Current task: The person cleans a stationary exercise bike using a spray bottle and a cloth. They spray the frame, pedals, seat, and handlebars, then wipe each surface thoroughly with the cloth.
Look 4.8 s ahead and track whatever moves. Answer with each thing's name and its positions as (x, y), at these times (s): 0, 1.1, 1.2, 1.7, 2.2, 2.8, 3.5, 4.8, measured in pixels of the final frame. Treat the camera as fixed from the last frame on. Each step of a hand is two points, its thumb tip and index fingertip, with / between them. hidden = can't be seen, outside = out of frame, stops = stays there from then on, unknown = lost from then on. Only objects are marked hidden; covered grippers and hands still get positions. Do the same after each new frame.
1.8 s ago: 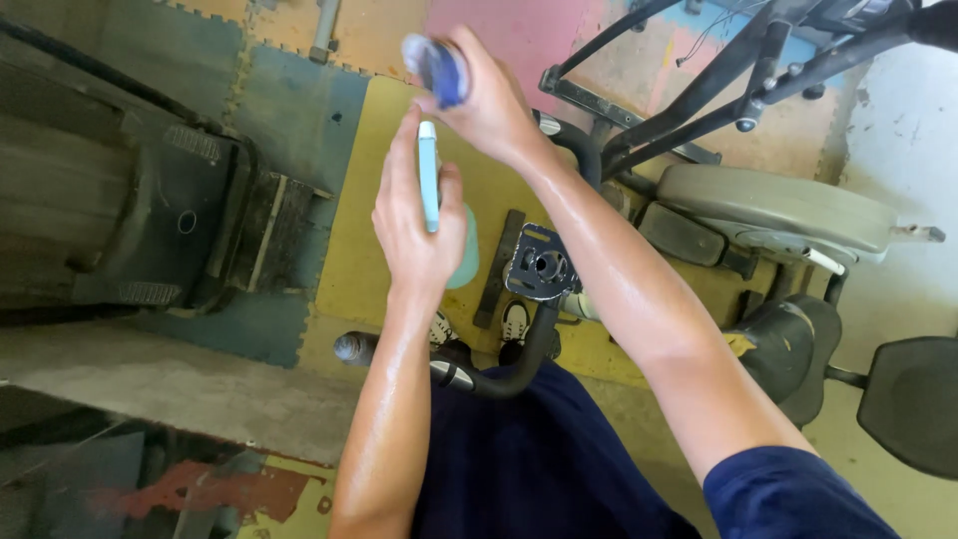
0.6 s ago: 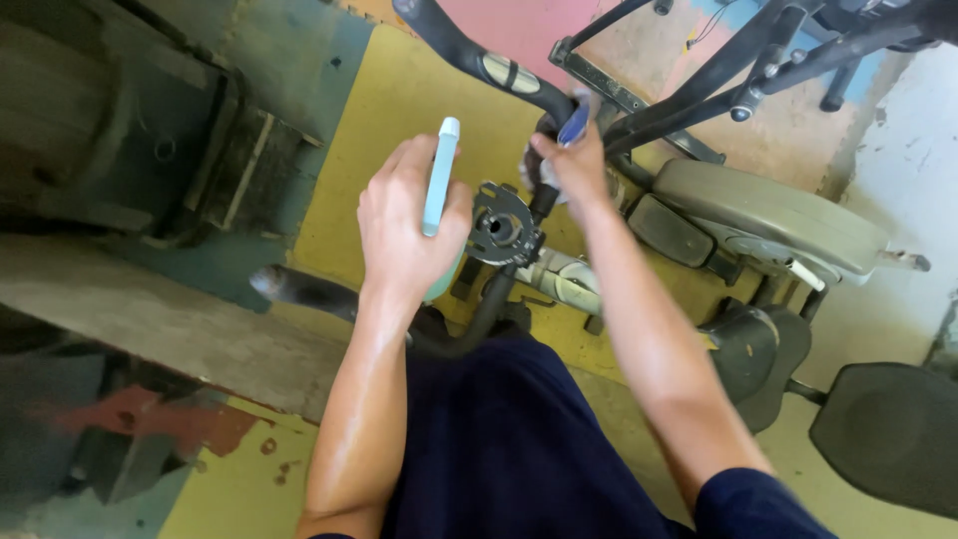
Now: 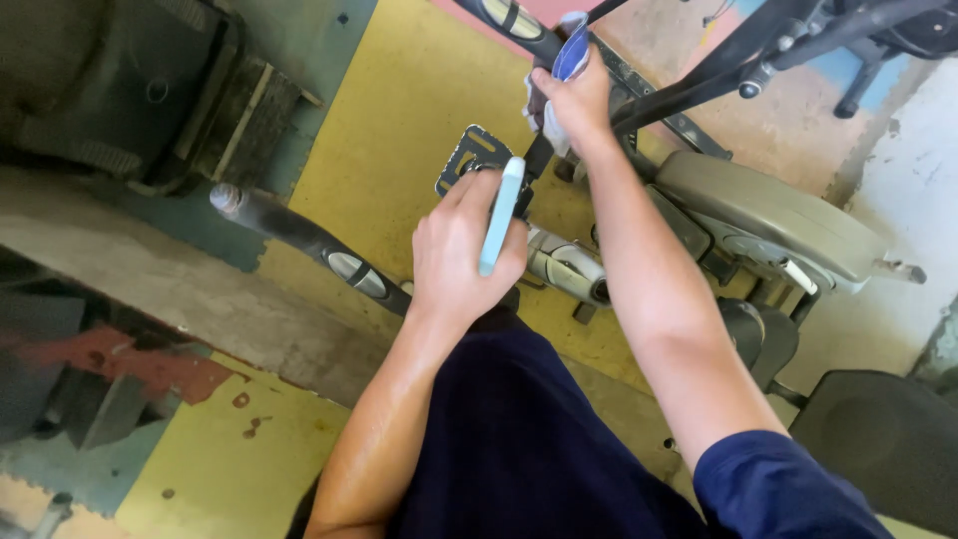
light green spray bottle: (495, 240) (479, 334) (485, 330) (500, 312) stops
blue, grey and white cloth: (558, 78) (557, 261) (559, 265) (580, 256) (536, 212) (516, 226) (525, 216) (523, 208)
left hand: (507, 225)/(509, 189) (492, 331)/(504, 292) (495, 336)/(502, 296) (512, 304)/(501, 277) (516, 310)/(504, 268) (507, 307)/(502, 258) stops
right hand: (537, 71)/(558, 47) (561, 255)/(548, 246) (567, 256)/(554, 247) (581, 247)/(576, 239) (527, 223)/(535, 200) (518, 242)/(515, 215) (520, 212)/(524, 188) (525, 210)/(531, 191)

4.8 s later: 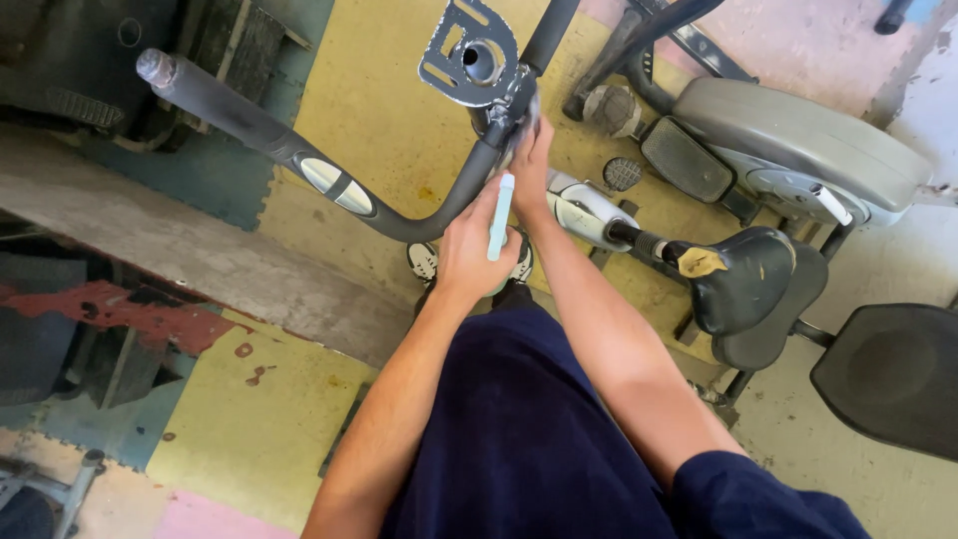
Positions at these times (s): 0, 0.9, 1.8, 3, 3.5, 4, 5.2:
light green spray bottle: (498, 235) (496, 238) (512, 250) (495, 251) (518, 240) (508, 235) (510, 243)
blue, grey and white cloth: (524, 127) (526, 125) (519, 141) (589, 231) (580, 198) (511, 147) (495, 129)
left hand: (507, 227)/(502, 169) (505, 230)/(501, 173) (523, 244)/(507, 192) (501, 234)/(496, 221) (524, 227)/(510, 209) (512, 230)/(500, 215) (512, 232)/(508, 222)
right hand: (526, 129)/(532, 107) (534, 116)/(536, 115) (538, 128)/(534, 137) (587, 208)/(586, 220) (577, 188)/(581, 174) (523, 177)/(506, 164) (495, 153)/(487, 146)

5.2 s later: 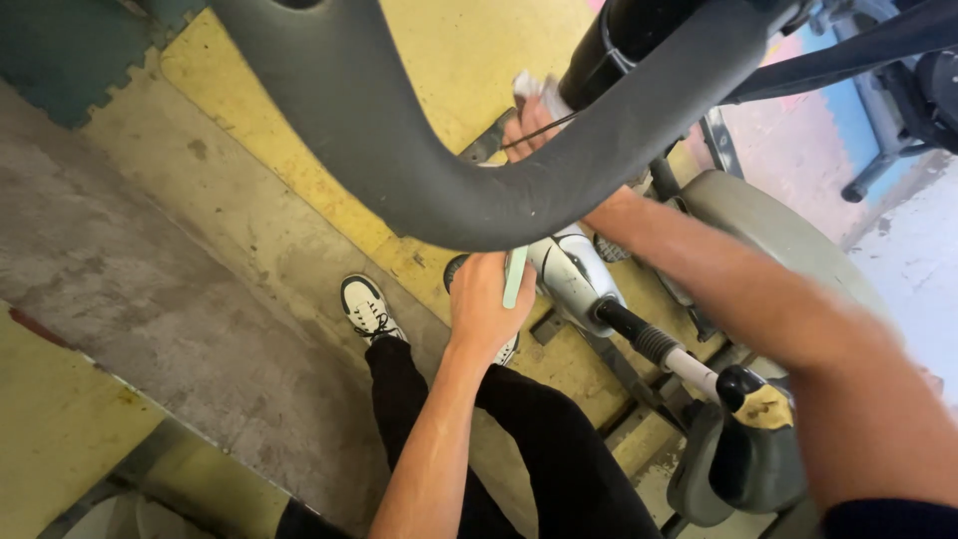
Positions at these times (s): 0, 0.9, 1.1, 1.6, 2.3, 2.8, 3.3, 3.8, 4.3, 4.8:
light green spray bottle: (513, 280) (532, 275) (537, 263) (544, 275) (517, 291) (483, 301) (457, 307) (449, 301) (450, 288) (435, 274)
blue, grey and white cloth: (539, 99) hidden hidden (538, 171) (517, 192) (516, 202) (494, 173) (502, 162) (506, 174) (528, 157)
left hand: (524, 265)/(521, 246) (544, 259)/(540, 230) (548, 251)/(545, 220) (554, 268)/(546, 236) (522, 287)/(514, 257) (490, 299)/(478, 268) (464, 304)/(450, 276) (454, 297)/(442, 268) (455, 287)/(442, 257) (441, 271)/(429, 243)
right hand: (521, 137)/(518, 118) (544, 208)/(540, 186) (535, 212)/(539, 180) (531, 172)/(559, 131) (514, 198)/(522, 173) (518, 223)/(516, 197) (488, 207)/(480, 175) (479, 179)/(473, 151) (492, 228)/(482, 201) (475, 164)/(488, 152)

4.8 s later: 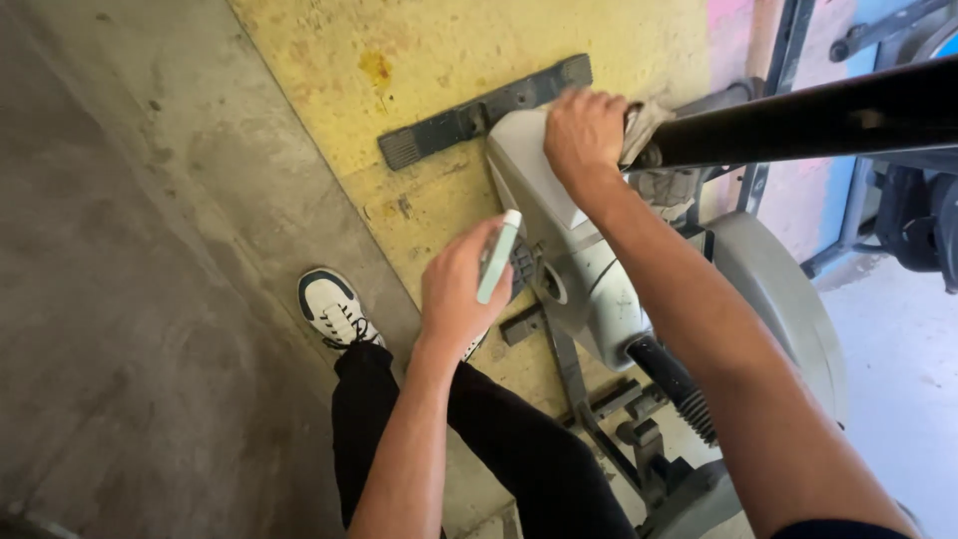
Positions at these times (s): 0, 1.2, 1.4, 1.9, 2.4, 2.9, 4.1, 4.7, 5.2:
light green spray bottle: (494, 265) (462, 245) (467, 249) (458, 253) (439, 247) (431, 238) (409, 230) (383, 229) (388, 226)
blue, grey and white cloth: (635, 132) (577, 157) (543, 124) (572, 181) (475, 114) (431, 126) (396, 148) (388, 145) (397, 141)
left hand: (504, 263)/(502, 214) (470, 236)/(468, 203) (473, 246)/(471, 212) (464, 250)/(462, 216) (445, 244)/(440, 210) (435, 236)/(429, 198) (413, 222)/(404, 189) (388, 225)/(377, 189) (391, 219)/(378, 183)
right hand: (557, 114)/(577, 103) (528, 203)/(520, 154) (498, 147)/(512, 108) (532, 209)/(523, 171) (490, 110)/(492, 108) (448, 135)/(444, 123) (407, 160)/(406, 140) (391, 158)/(391, 141) (400, 157)/(400, 143)

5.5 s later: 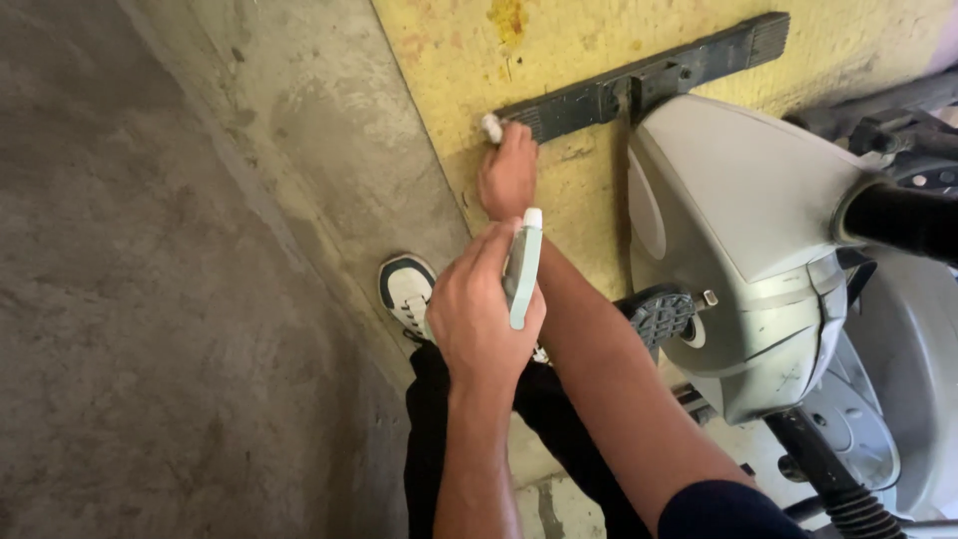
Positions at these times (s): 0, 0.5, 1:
light green spray bottle: (521, 277) (531, 274) (534, 325)
blue, grey and white cloth: (494, 129) (570, 107) (529, 104)
left hand: (526, 272)/(514, 216) (535, 272)/(525, 214) (543, 299)/(528, 256)
right hand: (496, 148)/(501, 123) (558, 126)/(579, 111) (534, 69)/(543, 62)

